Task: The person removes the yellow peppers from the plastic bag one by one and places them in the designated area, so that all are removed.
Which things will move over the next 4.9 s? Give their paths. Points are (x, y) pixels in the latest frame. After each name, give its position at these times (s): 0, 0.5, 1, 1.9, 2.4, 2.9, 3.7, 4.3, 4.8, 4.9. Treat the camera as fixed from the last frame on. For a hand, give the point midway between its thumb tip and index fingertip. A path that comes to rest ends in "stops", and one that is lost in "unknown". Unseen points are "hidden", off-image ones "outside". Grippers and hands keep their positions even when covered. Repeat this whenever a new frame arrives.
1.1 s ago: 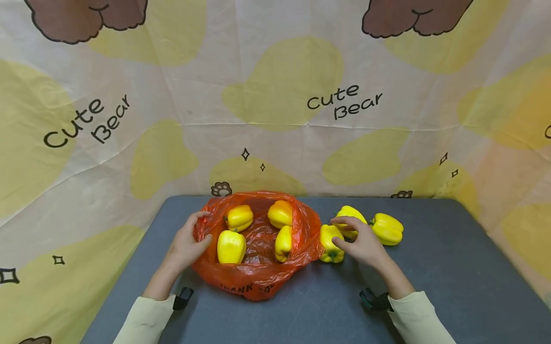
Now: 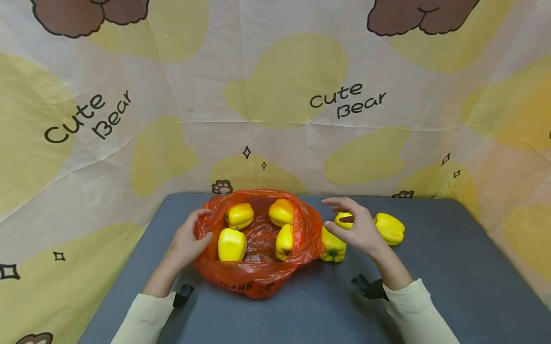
yellow bell pepper: (232, 246) (232, 246) (232, 246) (232, 246) (232, 246) (232, 245) (233, 245) (236, 242) (240, 239) (242, 238)
right hand: (321, 213) (300, 210) (271, 210) (232, 228) (228, 233) (226, 237) (228, 238) (232, 234) (238, 229) (241, 228)

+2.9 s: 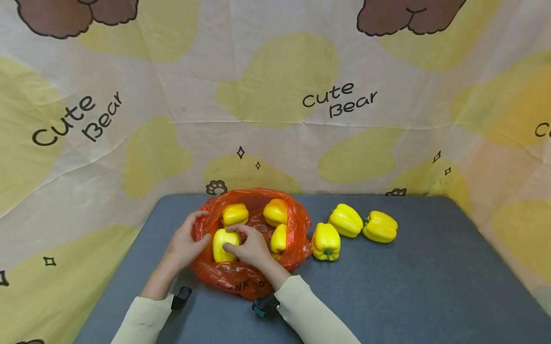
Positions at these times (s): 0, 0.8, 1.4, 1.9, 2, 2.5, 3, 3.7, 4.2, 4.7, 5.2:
yellow bell pepper: (226, 246) (227, 246) (231, 243) (235, 239) (237, 239) (251, 233) (273, 224) (311, 215) (337, 220) (351, 230) (354, 237)
right hand: (221, 238) (223, 238) (226, 235) (232, 229) (234, 228) (251, 222) (274, 214) (315, 204) (341, 211) (352, 221) (355, 226)

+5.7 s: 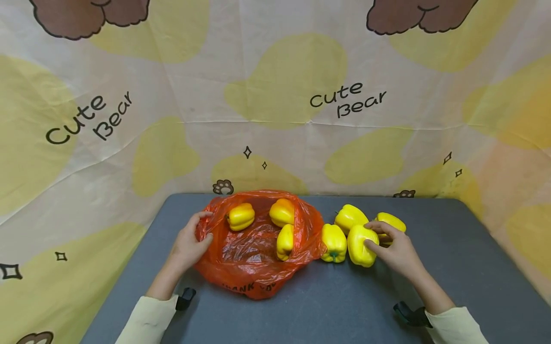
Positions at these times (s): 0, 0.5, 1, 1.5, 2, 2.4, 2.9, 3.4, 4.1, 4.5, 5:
right hand: (362, 234) (360, 239) (361, 241) (363, 237) (354, 229) (328, 221) (292, 215) (262, 223) (266, 234) (272, 236) (274, 240)

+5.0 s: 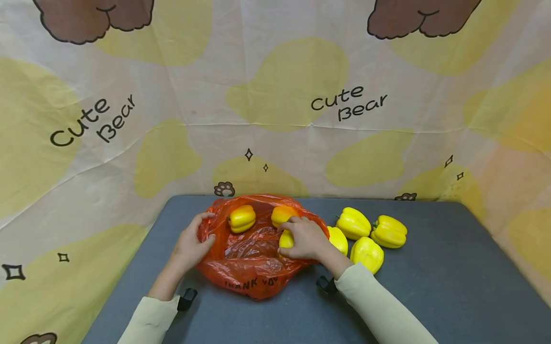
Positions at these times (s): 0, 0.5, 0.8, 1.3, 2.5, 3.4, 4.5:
yellow bell pepper: (287, 243) (288, 243) (288, 244) (287, 246) (283, 242) (296, 232) (363, 219)
right hand: (275, 243) (276, 245) (277, 244) (277, 243) (275, 237) (291, 225) (364, 211)

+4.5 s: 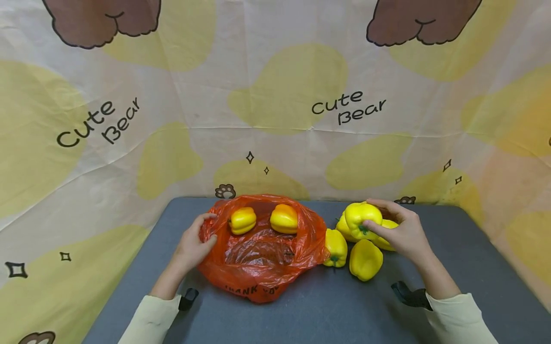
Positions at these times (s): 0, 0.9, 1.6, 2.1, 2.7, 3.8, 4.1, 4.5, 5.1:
yellow bell pepper: (362, 221) (410, 229) (420, 238) stops
right hand: (364, 213) (407, 221) (416, 232) (413, 242) (409, 243) (407, 242) (405, 235) (397, 225) (381, 216)

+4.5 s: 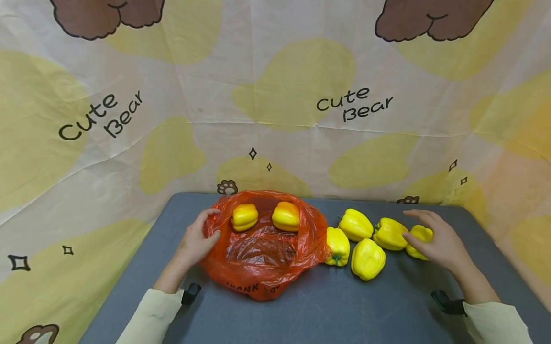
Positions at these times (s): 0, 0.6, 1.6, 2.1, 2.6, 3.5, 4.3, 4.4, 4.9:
right hand: (401, 225) (385, 216) (336, 203) (301, 202) (273, 207) (266, 216) (268, 216) stops

